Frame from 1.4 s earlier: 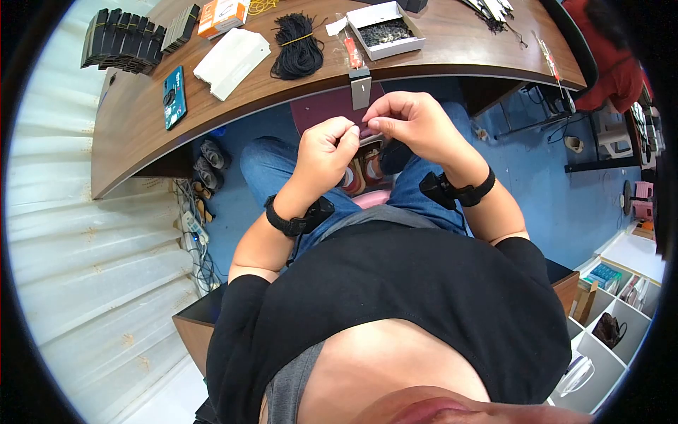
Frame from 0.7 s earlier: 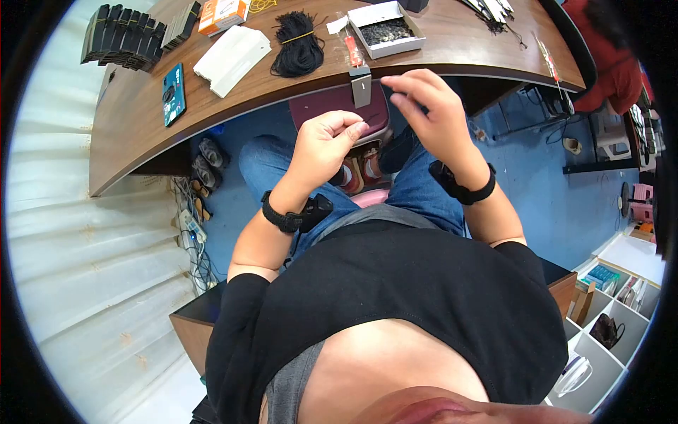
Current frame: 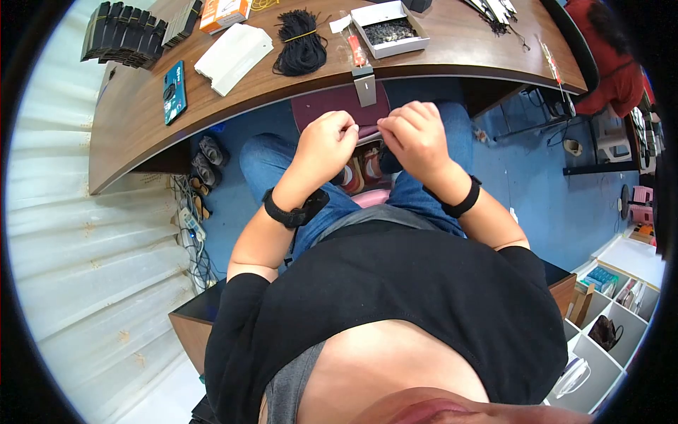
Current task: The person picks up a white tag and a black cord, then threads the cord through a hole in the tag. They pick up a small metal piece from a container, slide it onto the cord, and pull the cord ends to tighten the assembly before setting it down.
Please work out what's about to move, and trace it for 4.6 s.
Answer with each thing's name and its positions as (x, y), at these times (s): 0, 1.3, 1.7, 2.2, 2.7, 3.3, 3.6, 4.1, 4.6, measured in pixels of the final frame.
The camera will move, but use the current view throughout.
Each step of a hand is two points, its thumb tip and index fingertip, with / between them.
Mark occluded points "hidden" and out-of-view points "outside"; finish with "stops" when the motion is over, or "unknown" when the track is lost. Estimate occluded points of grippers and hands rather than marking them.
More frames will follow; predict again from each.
short black cord: hidden (368, 137) (374, 135) (368, 135) (371, 132) (376, 135) (373, 131) (376, 132) (387, 137)
left hand: (354, 123)/(350, 127) (370, 141)/(370, 139) (369, 139)/(373, 137) (369, 139)/(366, 140) (368, 133)/(367, 136) (371, 136)/(371, 136) (367, 130)/(369, 130) (373, 136)/(374, 132) (374, 140)/(377, 136)
right hand: (383, 130)/(386, 127) (378, 134)/(380, 142) (377, 130)/(382, 148) (375, 128)/(381, 144) (379, 140)/(383, 135) (379, 138)/(378, 134) (383, 138)/(383, 130) (385, 132)/(387, 129) (402, 135)/(401, 142)

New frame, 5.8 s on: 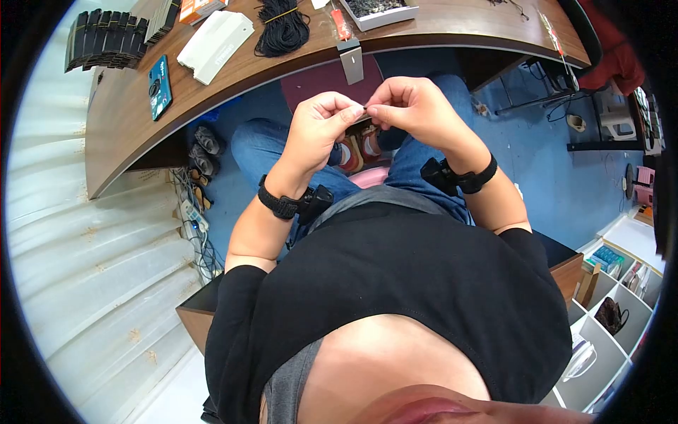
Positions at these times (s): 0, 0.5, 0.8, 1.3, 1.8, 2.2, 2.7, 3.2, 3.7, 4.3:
short black cord: (366, 108) (355, 89) (349, 79) (355, 77) (355, 64) (352, 71) (354, 74) (353, 75) (353, 75) (353, 86)
gray-white paper tag: (353, 67) (353, 67) (353, 67) (353, 67) (353, 67) (353, 67) (351, 66) (352, 69) (351, 71) (354, 95)
left hand: (357, 110)/(359, 112) (358, 102)/(358, 107) (329, 77)/(343, 81) (348, 79)/(346, 79) (342, 75)/(344, 76) (354, 79)/(360, 80) (355, 82)/(361, 86) (354, 83)/(359, 87) (354, 84)/(359, 87) (352, 101)/(358, 104)
right hand: (372, 111)/(370, 110) (359, 114)/(351, 97) (361, 88)/(362, 88) (360, 84)/(361, 85) (368, 58)/(366, 74) (376, 64)/(373, 43) (357, 62)/(350, 50) (355, 66)/(349, 52) (355, 66)/(356, 57) (355, 72)/(355, 68)

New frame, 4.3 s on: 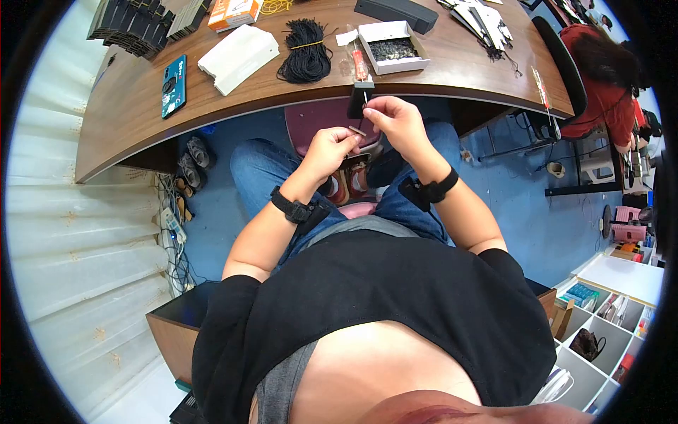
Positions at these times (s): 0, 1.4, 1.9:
short black cord: (361, 123) (360, 131) (378, 134)
left hand: (358, 137)/(363, 141) (344, 141)/(351, 129) (363, 155)/(363, 137)
right hand: (366, 111)/(366, 107) (369, 129)/(370, 134) (426, 100)/(422, 103)

